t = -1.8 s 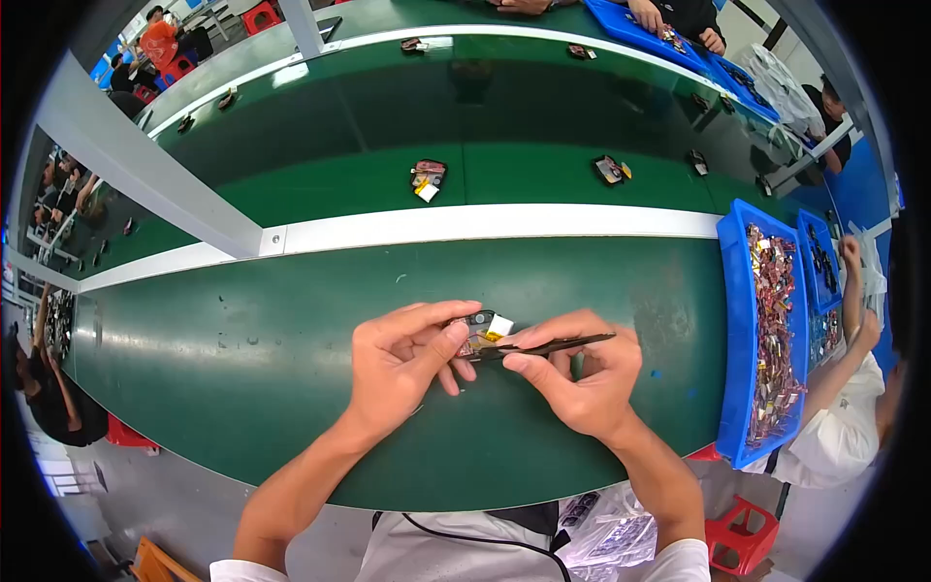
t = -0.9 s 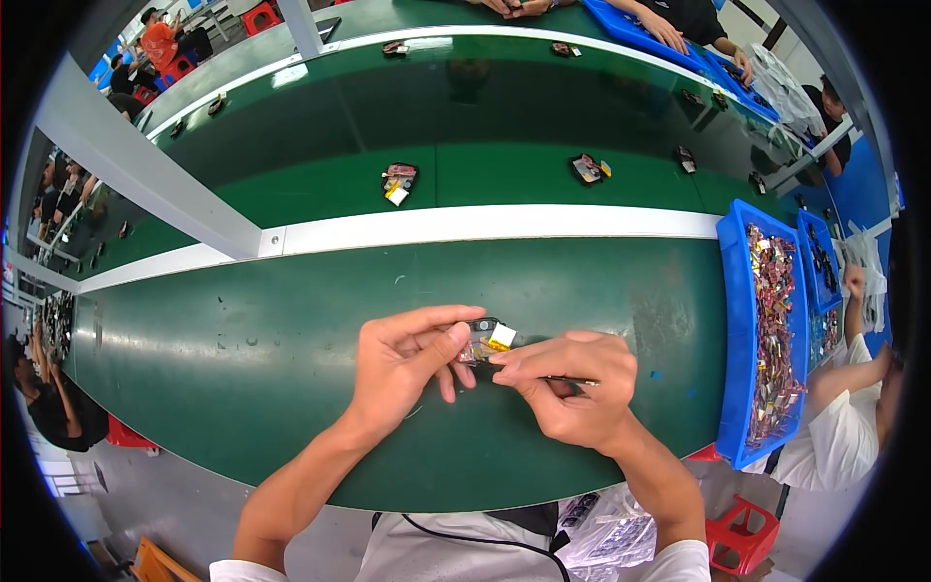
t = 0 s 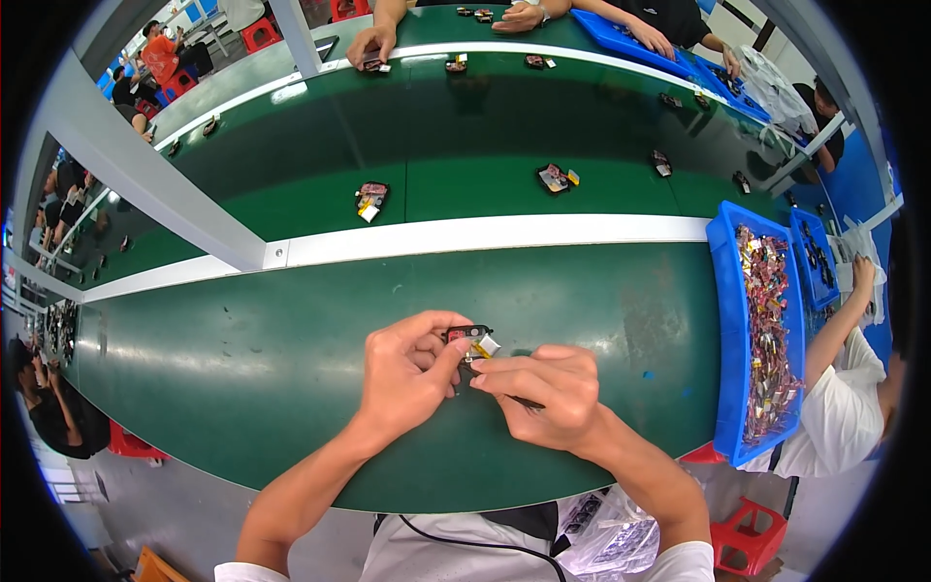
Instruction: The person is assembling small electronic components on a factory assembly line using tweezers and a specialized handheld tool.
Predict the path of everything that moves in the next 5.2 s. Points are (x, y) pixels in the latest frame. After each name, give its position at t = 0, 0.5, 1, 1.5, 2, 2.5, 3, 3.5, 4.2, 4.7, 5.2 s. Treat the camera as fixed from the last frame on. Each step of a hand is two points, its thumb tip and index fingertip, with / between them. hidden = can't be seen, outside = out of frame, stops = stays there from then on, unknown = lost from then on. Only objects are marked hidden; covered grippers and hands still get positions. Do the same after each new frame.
black tweezers: (509, 391) (538, 323) (504, 336) (505, 335) (554, 295) (525, 332) (529, 333) (530, 336) (531, 329) (535, 323) (543, 346)
black electronic module with battery: (468, 346) (460, 188) (412, 188) stops
black electronic module with battery: (371, 201) (371, 201) (336, 210) (325, 217) (440, 321) (438, 322) (454, 323) (454, 322) (460, 326) stops
left hand: (464, 344)/(467, 324) (455, 186)/(449, 186) (337, 200)/(340, 187) (315, 212)/(313, 203) (431, 308)/(434, 298) (447, 328)/(446, 313) (455, 332)/(453, 314) (458, 330)/(456, 314) (461, 338)/(461, 317) (462, 332)/(465, 315) (466, 329)/(477, 314)
right hand: (499, 384)/(490, 382) (511, 322)/(524, 313) (485, 333)/(493, 324) (483, 329)/(494, 319) (528, 302)/(542, 300) (501, 340)/(510, 328) (505, 341)/(516, 326) (504, 340)/(516, 326) (505, 338)/(514, 326) (512, 335)/(519, 326) (512, 348)/(525, 343)

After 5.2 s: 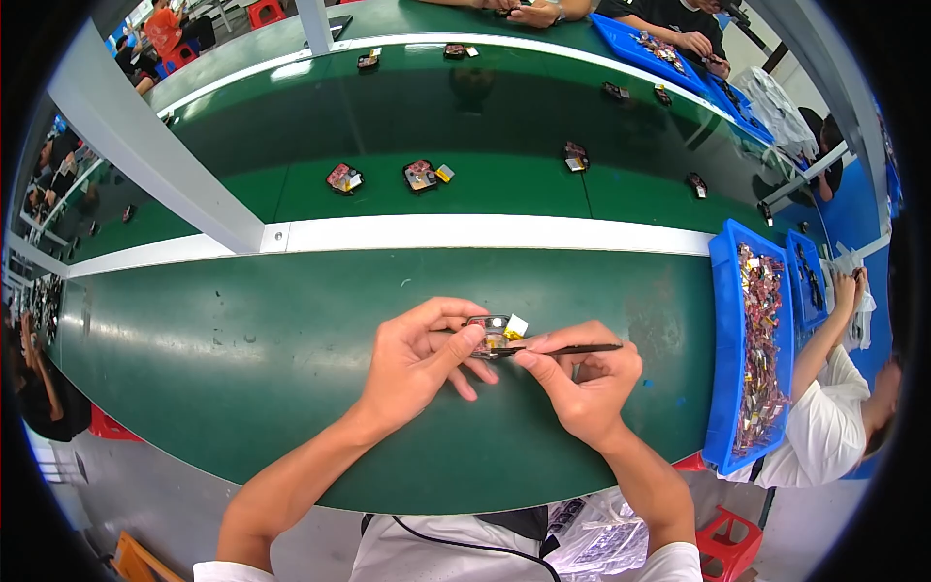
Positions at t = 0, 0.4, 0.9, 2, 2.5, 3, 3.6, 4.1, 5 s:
black tweezers: (556, 351) (553, 350) (550, 350) (544, 354) (562, 315) (557, 319) (584, 302) (549, 337) (565, 332)
black electronic module with battery: (495, 335) (491, 331) (490, 331) (510, 320) (467, 200) stops
black electronic module with battery: (423, 176) (423, 176) (423, 176) (423, 176) (423, 176) (348, 191) (466, 331) (468, 338) (511, 341)
left hand: (476, 329)/(485, 312) (479, 331)/(484, 311) (476, 330)/(481, 312) (496, 303)/(494, 291) (378, 151)/(362, 145) (336, 176)/(329, 179) (445, 309)/(450, 296) (460, 330)/(466, 314) (485, 338)/(493, 316)
right hand: (523, 351)/(537, 346) (523, 352)/(535, 346) (519, 353)/(533, 346) (523, 346)/(528, 348) (541, 314)/(554, 306) (532, 316)/(545, 306) (557, 310)/(565, 296) (531, 341)/(542, 325) (539, 343)/(549, 331)

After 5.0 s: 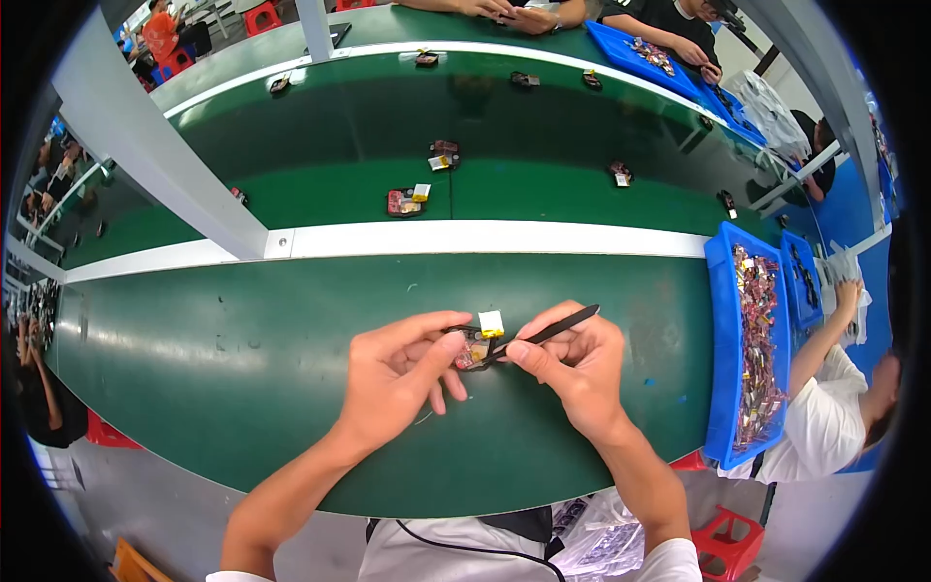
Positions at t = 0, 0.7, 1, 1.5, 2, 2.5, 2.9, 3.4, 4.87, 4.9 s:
black tweezers: (541, 336) (540, 370) (534, 374) (531, 374) (526, 372) (502, 394) (559, 321) (550, 323) (553, 340) (554, 340)
black electronic module with battery: (477, 343) (489, 343) (482, 342) (477, 341) (470, 337) (480, 350) (502, 191) (469, 196) stops
black electronic module with battery: (444, 154) (444, 154) (444, 154) (444, 154) (444, 154) (444, 154) (444, 154) (371, 158) (534, 341) (535, 340)
left hand: (457, 343)/(466, 321) (448, 332)/(468, 321) (444, 335)/(463, 315) (449, 344)/(461, 313) (443, 341)/(456, 313) (453, 341)/(462, 322) (476, 175)/(472, 165) (357, 153)/(368, 147) (477, 326)/(475, 312) (478, 327)/(476, 311)
right hand: (514, 348)/(524, 336) (503, 368)/(517, 362) (497, 369)/(507, 366) (496, 371)/(505, 367) (490, 371)/(501, 365) (487, 376)/(484, 384) (529, 319)/(545, 309) (527, 321)/(542, 315) (530, 345)/(542, 332) (531, 344)/(543, 331)

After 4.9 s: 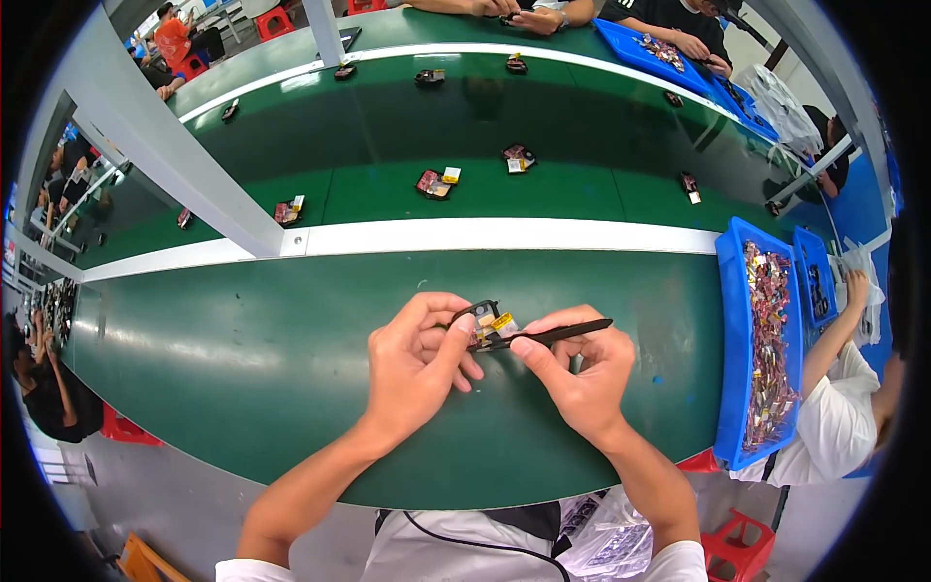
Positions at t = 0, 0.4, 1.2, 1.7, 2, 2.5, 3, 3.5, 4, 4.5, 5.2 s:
black tweezers: (544, 336) (554, 337) (560, 328) (568, 343) (567, 341) (561, 344) (559, 338) (559, 355) (545, 363) (571, 318) (560, 321)
black electronic module with battery: (489, 324) (505, 328) (515, 333) (529, 335) (530, 331) (520, 329) (511, 327) (508, 333) (511, 343) (565, 180) (517, 173)
black electronic module with battery: (516, 157) (516, 157) (516, 157) (516, 157) (516, 157) (516, 157) (516, 157) (516, 157) (516, 157) (516, 157) (405, 169)
left hand: (468, 322)/(468, 307) (478, 324)/(477, 309) (487, 331)/(490, 310) (495, 320)/(508, 310) (495, 322)/(508, 308) (489, 325)/(500, 306) (487, 326)/(492, 302) (487, 331)/(494, 306) (494, 331)/(497, 312) (529, 165)/(516, 160) (381, 158)/(379, 157)
right hand: (521, 340)/(532, 327) (530, 339)/(541, 328) (532, 338)/(542, 329) (539, 346)/(548, 340) (539, 346)/(547, 340) (532, 347)/(543, 345) (534, 344)/(544, 334) (527, 354)/(535, 353) (522, 359)/(526, 360) (549, 318)/(559, 309) (535, 323)/(546, 312)

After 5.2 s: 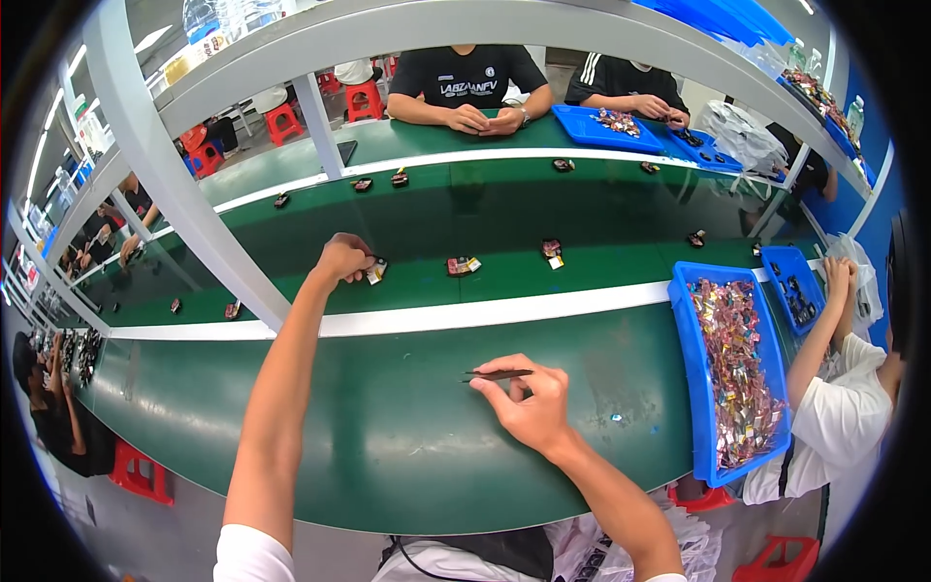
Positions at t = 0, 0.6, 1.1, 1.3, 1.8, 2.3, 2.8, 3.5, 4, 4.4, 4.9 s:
black tweezers: (499, 375) (505, 379) (508, 387) (510, 384) (516, 378) (519, 382) (521, 392) (521, 393) (516, 407) (507, 416) (529, 376)
black electronic module with battery: (374, 269) (424, 374) (438, 374) (443, 373) (451, 370) (455, 376) (457, 379) (452, 377) (459, 378) (466, 381) (463, 336)
left hand: (369, 259)/(368, 259) (424, 374)/(428, 364) (447, 383)/(448, 375) (449, 384)/(448, 374) (456, 388)/(455, 373) (457, 385)/(463, 374) (460, 388)/(471, 373) (456, 387)/(462, 371) (461, 390)/(467, 375) (468, 389)/(468, 377) (449, 328)/(449, 323)
right hand: (479, 378)/(486, 370) (484, 388)/(492, 380) (488, 394)/(495, 384) (491, 391)/(498, 381) (495, 386)/(500, 379) (496, 391)/(502, 382) (494, 398)/(499, 394) (494, 399)/(502, 392) (494, 407)/(495, 404) (495, 412)/(491, 412) (507, 377)/(514, 369)

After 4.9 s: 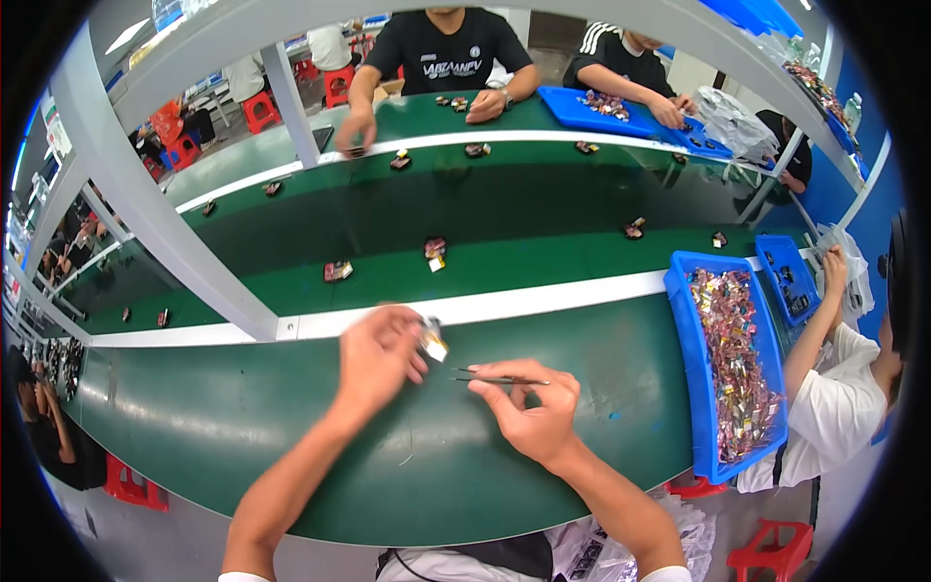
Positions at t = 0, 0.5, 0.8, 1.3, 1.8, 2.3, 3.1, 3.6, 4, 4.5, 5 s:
black tweezers: (502, 380) (493, 371) (490, 379) (504, 375) (498, 396) (490, 401) (487, 402) (494, 389) (497, 397) (492, 404) (490, 413)
black electronic module with battery: (429, 339) (394, 301) (375, 280) (346, 248) stops
black electronic module with battery: (435, 252) (435, 252) (430, 256) (414, 347) (419, 397) (418, 397) (427, 401) (430, 392) stops
left hand: (417, 327)/(418, 322) (366, 225)/(355, 215) (416, 242)/(415, 241) (385, 323)/(385, 328) (416, 394)/(418, 387) (418, 397)/(421, 388) (424, 401)/(426, 391) (425, 397)/(439, 383) stops
right hand: (479, 381)/(486, 373) (475, 373)/(485, 366) (472, 380)/(482, 374) (481, 385)/(491, 371) (477, 401)/(483, 397) (468, 406)/(474, 400) (463, 410)/(471, 405) (472, 400)/(478, 393) (470, 403)/(478, 396) (465, 408)/(473, 401) (464, 411)/(466, 408)

